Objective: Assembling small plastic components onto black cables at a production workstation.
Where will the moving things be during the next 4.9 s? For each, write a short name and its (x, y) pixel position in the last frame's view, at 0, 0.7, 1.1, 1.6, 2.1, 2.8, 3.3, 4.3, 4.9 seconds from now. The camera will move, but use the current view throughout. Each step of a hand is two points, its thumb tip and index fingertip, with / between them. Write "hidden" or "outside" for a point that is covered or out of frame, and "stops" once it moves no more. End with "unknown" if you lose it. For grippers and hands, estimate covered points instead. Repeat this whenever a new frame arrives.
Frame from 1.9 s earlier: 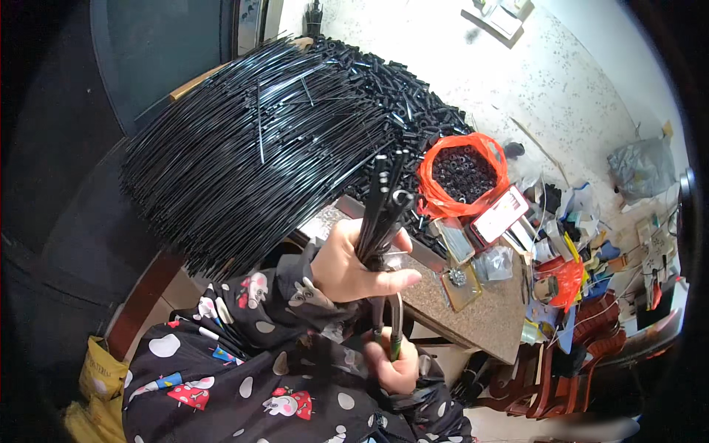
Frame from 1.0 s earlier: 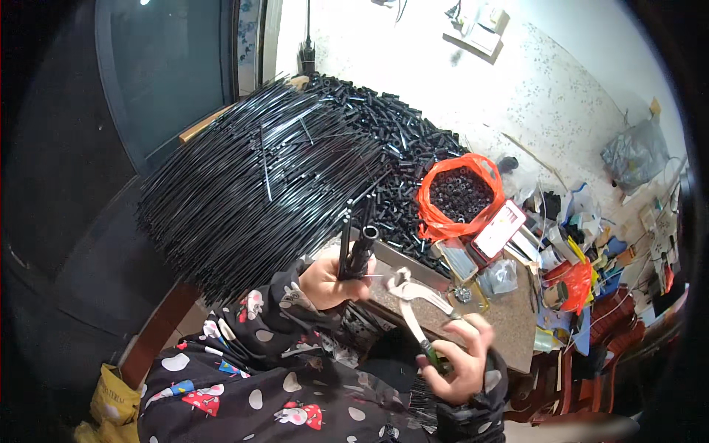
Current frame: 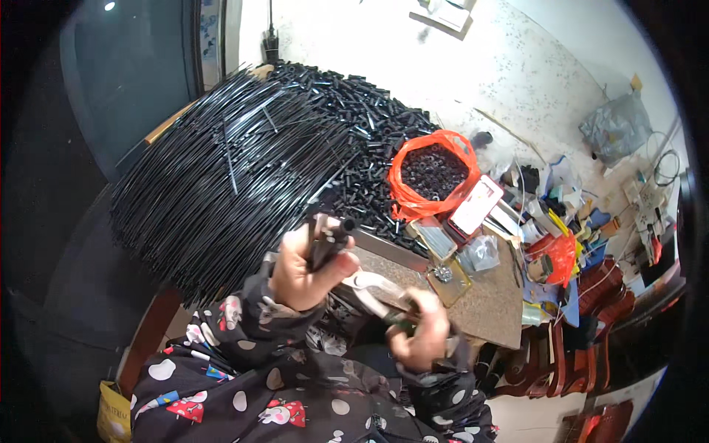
green-handled pincers: (382, 301) (374, 333) (380, 325) (377, 321) (372, 330) (418, 271) (490, 266) (476, 284) (444, 342)
bundle of black ribs with tubular runner: (328, 240) (336, 250) (340, 239) (354, 236) (365, 258) (360, 259) (376, 270) (397, 284) (384, 282)
left hand: (355, 261)/(346, 249) (364, 320)/(360, 251) (367, 310)/(359, 242) (376, 306)/(367, 255) (393, 290)/(377, 265) (393, 296)/(388, 258) (403, 308)/(399, 278) (417, 322)/(404, 258) (401, 316)/(405, 280)
right hand: (392, 328)/(405, 291) (375, 377)/(366, 367) (392, 351)/(389, 343) (373, 350)/(372, 327) (357, 364)/(353, 360) (442, 287)/(442, 274) (457, 273)/(460, 274) (407, 298)/(430, 276) (388, 303)/(400, 294)

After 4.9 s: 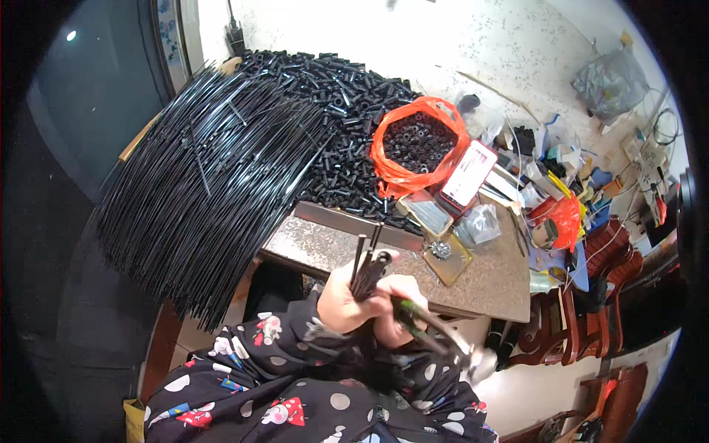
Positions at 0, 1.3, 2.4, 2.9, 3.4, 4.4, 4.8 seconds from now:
green-handled pincers: (440, 333) (374, 314) (529, 231) (556, 193) (384, 320) (377, 318) (374, 325)
bundle of black ribs with tubular runner: (369, 271) (323, 244) (417, 345) (451, 386) (307, 239) (336, 254) (325, 249)
left hand: (390, 309)/(392, 266) (366, 290)/(349, 266) (429, 352)/(432, 321) (436, 385)/(449, 374) (352, 298)/(352, 256) (373, 287)/(358, 272) (370, 285)/(353, 270)
right hand: (374, 295)/(386, 284) (381, 351)/(368, 313) (524, 225)/(532, 201) (548, 176)/(538, 169) (396, 355)/(386, 330) (384, 350)/(375, 330) (370, 347)/(368, 314)

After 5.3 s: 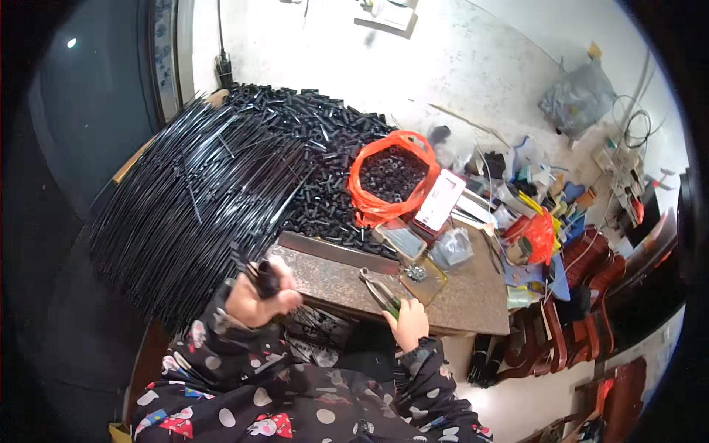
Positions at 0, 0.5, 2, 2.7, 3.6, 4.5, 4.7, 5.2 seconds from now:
bundle of black ribs with tubular runner: (259, 277) (393, 322) (389, 278) (388, 290) (338, 310) (371, 303) (372, 303) (354, 301)
black plastic ring cap: hidden hidden hidden hidden (356, 284) (384, 274) (384, 275) (366, 291)
left hand: (293, 294)/(281, 286) (264, 283)/(287, 295) (383, 200)/(382, 196) (374, 185)/(377, 185) (345, 280)/(357, 271) (373, 284)/(369, 272) (374, 283)/(371, 270) (374, 303)/(369, 280)
right hand: (386, 314)/(401, 306) (530, 332)/(519, 288) (418, 257)/(409, 254) (419, 266)/(412, 263) (365, 298)/(369, 288) (386, 283)/(386, 268) (387, 283)/(385, 269) (372, 299)/(375, 293)

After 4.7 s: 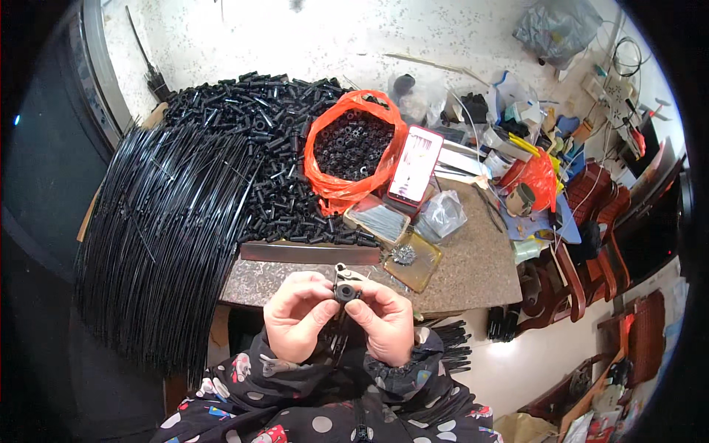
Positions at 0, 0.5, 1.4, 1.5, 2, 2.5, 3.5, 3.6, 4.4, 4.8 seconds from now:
green-handled pincers: (352, 275) (352, 275) (352, 275) (352, 275) (347, 305) (319, 346) (340, 362) (340, 365) (337, 350) (394, 264)
bundle of black ribs with tubular runner: (337, 330) (314, 332) (310, 369) (255, 335) (259, 300) (251, 331) (264, 323) (269, 322) (286, 316) (280, 311)
black plastic ring cap: (346, 292) (327, 317) (306, 346) (254, 325) hidden hidden (263, 309) (268, 309) (284, 303) (277, 302)
left hand: (335, 304)/(327, 291) (338, 331)/(326, 306) (303, 354)/(314, 336) (273, 334)/(285, 330) (250, 282)/(289, 261) (233, 302)/(283, 285) (312, 360)/(294, 297) (317, 361)/(298, 298) (321, 321)/(312, 298) (320, 312)/(310, 282)
right hand: (352, 302)/(348, 282) (337, 325)/(339, 316) (329, 358)/(343, 354) (364, 336)/(375, 325) (359, 362)/(361, 350) (366, 377)/(358, 376) (357, 396)/(347, 386) (353, 403)/(342, 397) (341, 388)/(332, 373) (388, 290)/(393, 283)

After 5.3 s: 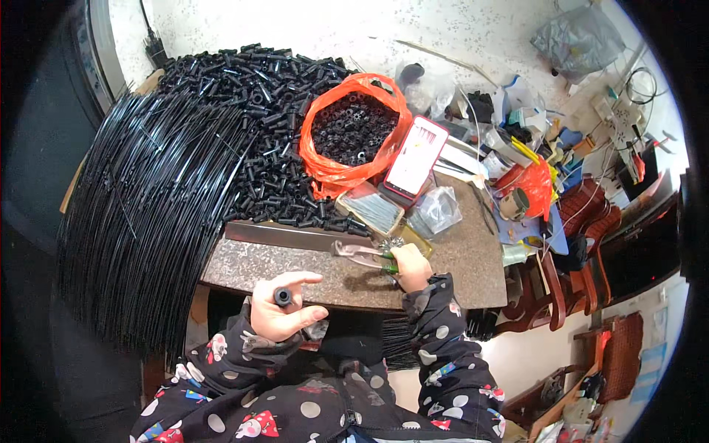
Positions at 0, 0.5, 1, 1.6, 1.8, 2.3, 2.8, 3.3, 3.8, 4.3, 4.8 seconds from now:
green-handled pincers: (369, 257) (440, 242) (451, 338) (398, 333) (393, 329) (387, 338) (336, 322) (313, 372) (310, 359) (326, 306) (351, 281)
bundle of black ribs with tubular runner: (284, 302) (322, 326) (324, 345) (324, 330) (320, 332) (317, 329) (244, 303) (275, 308) (265, 295) (251, 299) (159, 314)
black plastic ring cap: (282, 296) (322, 321) (317, 352) (312, 338) (308, 338) (305, 333) (222, 309) (251, 313) (237, 302) (229, 304) (152, 304)
left hand: (323, 312)/(317, 278) (353, 342)/(357, 291) (357, 372)/(354, 314) (350, 362)/(337, 306) (346, 365)/(333, 305) (346, 359)/(322, 293) (269, 361)/(255, 260) (294, 333)/(284, 319) (285, 323)/(271, 303) (263, 303)/(258, 257) (147, 326)/(185, 255)
right hand: (396, 261)/(392, 250) (405, 259)/(412, 253) (363, 321)/(382, 312) (331, 345)/(348, 332) (329, 341)/(344, 329) (322, 343)/(338, 333) (346, 359)/(336, 355) (343, 391)/(324, 366) (328, 378)/(314, 344) (348, 330)/(349, 311) (363, 304)/(375, 279)

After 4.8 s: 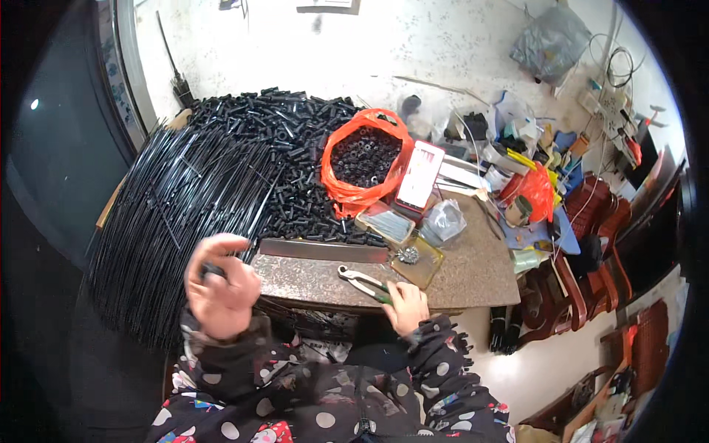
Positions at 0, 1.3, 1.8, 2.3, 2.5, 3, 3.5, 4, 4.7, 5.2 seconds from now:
bundle of black ribs with tubular runner: (215, 277) (468, 251) stops
bunch of loose black ribs: hidden hidden hidden hidden hidden hidden hidden (135, 178) (176, 60) (292, 152)
left hand: (207, 280)/(239, 237) outside (411, 442)/(417, 436) (262, 283)/(260, 276) (136, 217)/(134, 213) (133, 215)/(126, 212) (138, 214)/(126, 210) (132, 194)/(125, 188) (180, 68)/(179, 74) (305, 178)/(296, 181)
right hand: (382, 308)/(391, 284) (502, 189)/(502, 198) (539, 192)/(535, 191) outside outside (451, 361)/(428, 393) unknown

